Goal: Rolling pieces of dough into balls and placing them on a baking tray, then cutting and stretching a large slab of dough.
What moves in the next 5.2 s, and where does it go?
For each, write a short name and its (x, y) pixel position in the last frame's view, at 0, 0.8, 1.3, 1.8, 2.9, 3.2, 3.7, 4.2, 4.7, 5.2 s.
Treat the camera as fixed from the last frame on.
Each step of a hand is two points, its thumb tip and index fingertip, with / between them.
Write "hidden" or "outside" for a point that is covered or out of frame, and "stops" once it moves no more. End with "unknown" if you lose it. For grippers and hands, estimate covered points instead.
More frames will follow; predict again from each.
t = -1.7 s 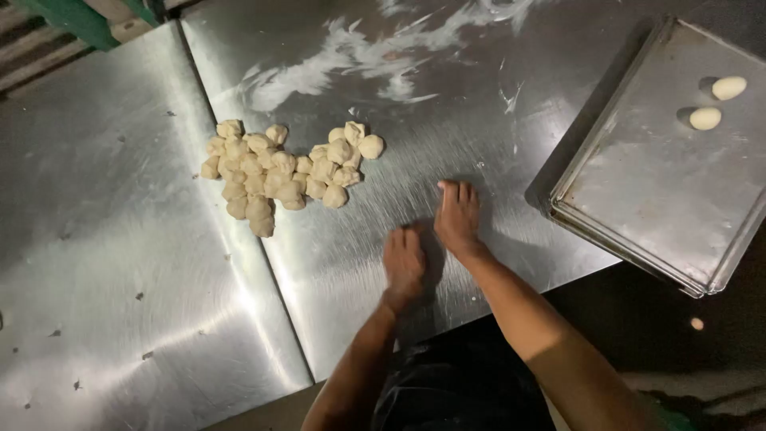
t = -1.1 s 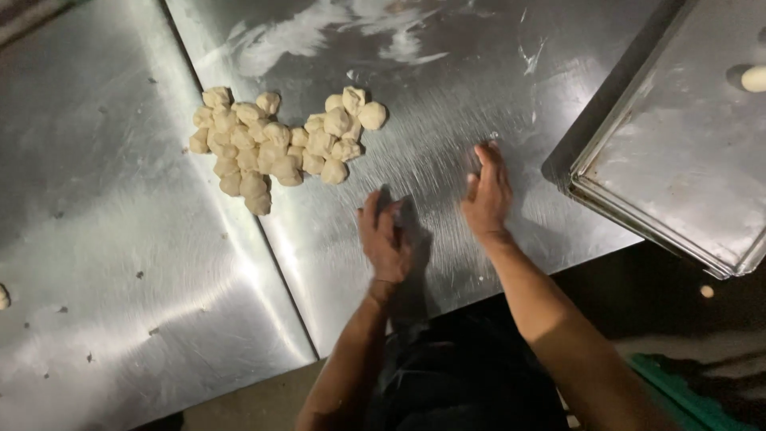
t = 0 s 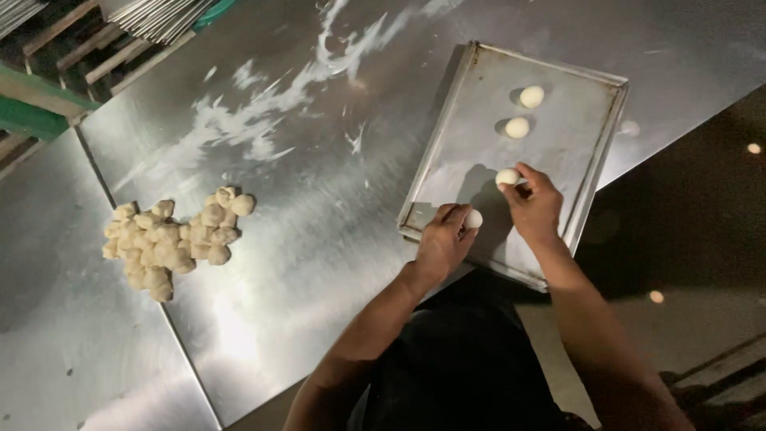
dough ball: (507, 178) (501, 169) (497, 163) stops
dough ball: (472, 219) (478, 208) (481, 201) stops
left hand: (474, 229)/(470, 206) (437, 235)/(421, 211) (284, 315)/(283, 311) (151, 345)/(193, 311) (244, 370)/(242, 359) (231, 303)/(221, 303) (290, 352)/(283, 333) (245, 294)/(236, 281) (269, 365)/(269, 351) (266, 282)/(261, 271)
right hand: (502, 185)/(518, 163) (441, 164)/(459, 121) (315, 210)/(316, 190) (226, 259)/(211, 244) (349, 299)/(350, 291) (313, 248)/(323, 243) (317, 305)/(305, 295) (313, 231)/(314, 221) (341, 297)/(336, 290) (306, 232)/(303, 221)

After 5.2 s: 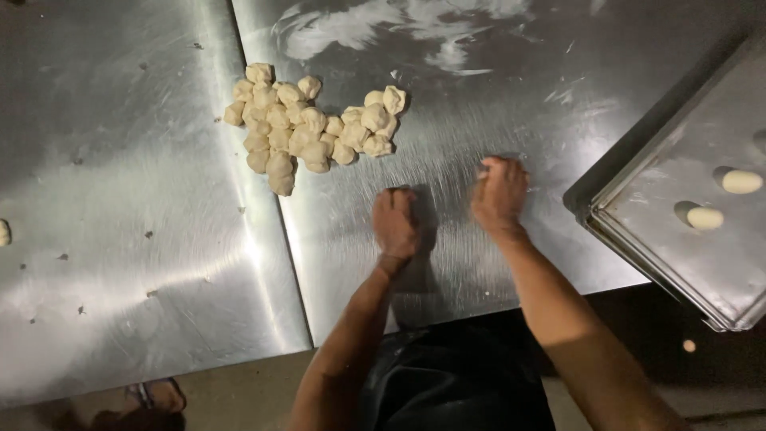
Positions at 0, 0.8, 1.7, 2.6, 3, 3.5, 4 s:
dough ball: hidden hidden (476, 219) outside outside outside outside
dough ball: hidden hidden hidden (730, 107) outside outside outside
left hand: (411, 213)/(410, 199) (407, 219)/(400, 199) (429, 267)/(437, 243) (729, 118)/(745, 88) outside (756, 107)/outside (450, 253)/(454, 237)
right hand: (484, 173)/(487, 159) (495, 183)/(499, 166) (454, 220)/(476, 194) outside outside outside (558, 127)/(567, 106)

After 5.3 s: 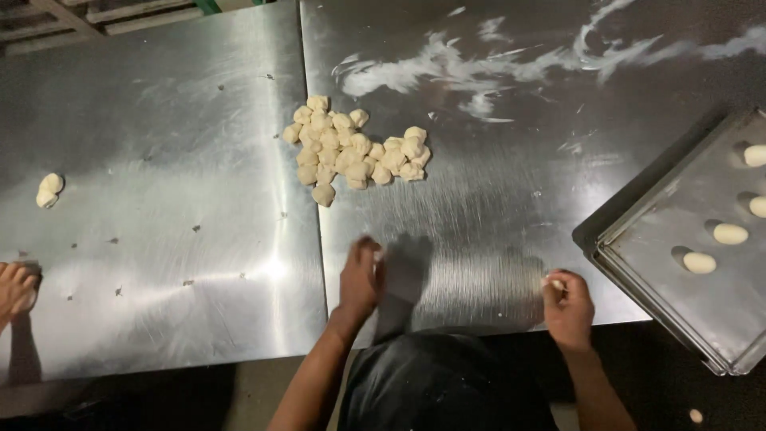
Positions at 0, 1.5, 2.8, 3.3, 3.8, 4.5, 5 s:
dough ball: (555, 285) hidden hidden hidden hidden (514, 269) outside
dough ball: (377, 255) hidden hidden hidden hidden (441, 291) (638, 224)
left hand: (378, 263)/(378, 243) (433, 249)/(430, 232) (423, 312)/(424, 302) (432, 237)/(436, 227) (399, 270)/(400, 251) (439, 297)/(453, 285) (629, 236)/(641, 210)
right hand: (550, 279)/(555, 273) (498, 211)/(506, 203) (493, 283)/(493, 265) (500, 229)/(504, 212) (540, 263)/(542, 246) (510, 277)/(512, 255) (753, 282)/outside

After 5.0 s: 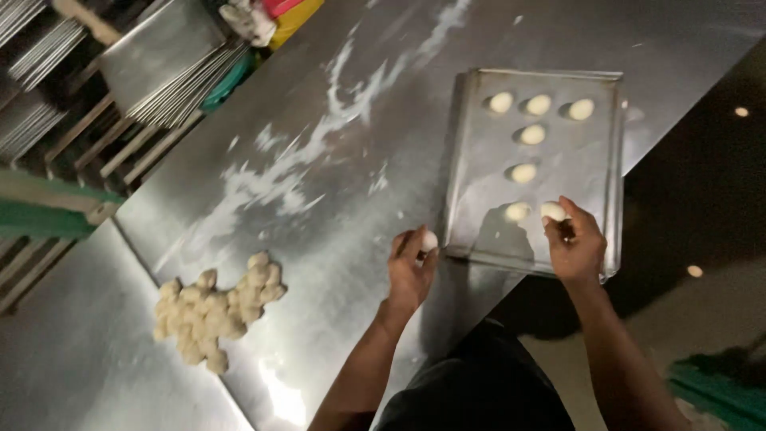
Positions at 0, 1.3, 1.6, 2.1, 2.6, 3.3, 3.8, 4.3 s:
dough ball: (553, 212) (583, 118) (583, 118) (577, 127) (575, 142) stops
dough ball: (427, 241) (501, 114) (501, 114) (499, 127) (493, 135) stops
dough ball: hidden hidden hidden hidden hidden (243, 270) (384, 298) (415, 324)
left hand: (435, 248)/(425, 226) (525, 214)/(521, 198) (530, 211)/(516, 194) (504, 138)/(493, 130) (431, 262)/(418, 249) (271, 394)/(257, 386) (224, 356)/(219, 356) outside/(307, 427)
right hand: (544, 220)/(560, 199) (530, 166)/(538, 149) (540, 161)/(547, 143) (577, 128)/(583, 112) (517, 158)/(518, 140) (253, 291)/(239, 285) (383, 299)/(381, 287) (408, 325)/(408, 315)

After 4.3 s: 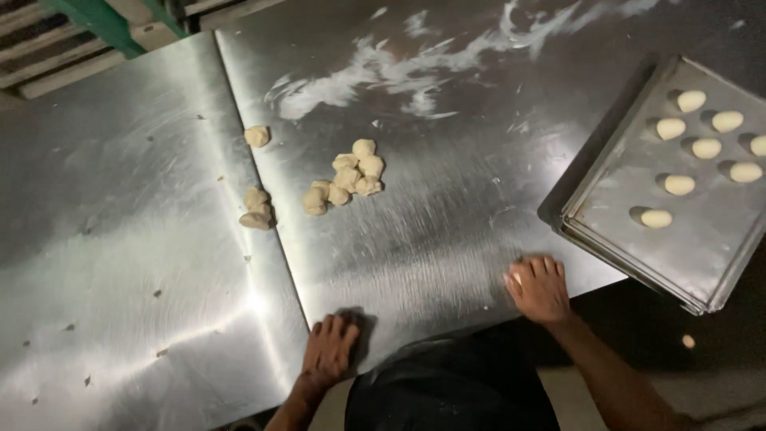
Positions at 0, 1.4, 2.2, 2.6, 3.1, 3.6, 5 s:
dough ball: (517, 277) hidden hidden hidden (465, 234) (560, 262) (729, 211)
dough ball: hidden hidden hidden hidden hidden (447, 274) (650, 163)
left hand: (348, 341)/(353, 328) (428, 249)/(422, 235) (395, 245)/(395, 231) (398, 308)/(400, 286) (432, 275)/(429, 245) (458, 283)/(455, 267) (537, 234)/(526, 215)
right hand: (508, 275)/(512, 266) (446, 208)/(448, 202) (477, 200)/(480, 185) (476, 264)/(474, 255) (451, 226)/(465, 207) (566, 272)/(577, 254) (660, 212)/(681, 205)

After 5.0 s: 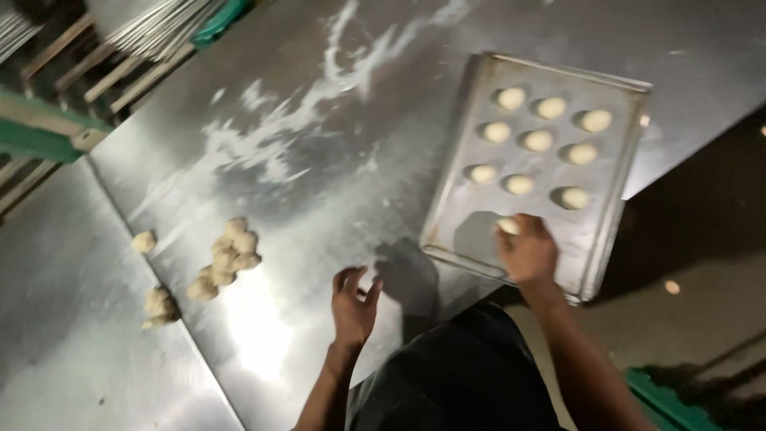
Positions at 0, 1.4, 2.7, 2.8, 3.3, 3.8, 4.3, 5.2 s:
dough ball: hidden (329, 257) hidden hidden hidden hidden hidden (325, 309)
left hand: (382, 283)/(369, 267) (202, 294)/(200, 285) (289, 402)/(289, 384) (276, 390)/(272, 374) (321, 367)/(311, 355) (288, 337)/(284, 327) (289, 401)/(282, 389) (308, 374)/(288, 350)
right hand: (497, 228)/(515, 216) (316, 261)/(329, 246) (380, 332)/(375, 321) (388, 318)/(387, 308) (339, 319)/(330, 310) (325, 287)/(322, 281) (368, 324)/(362, 317) (320, 312)/(317, 293)

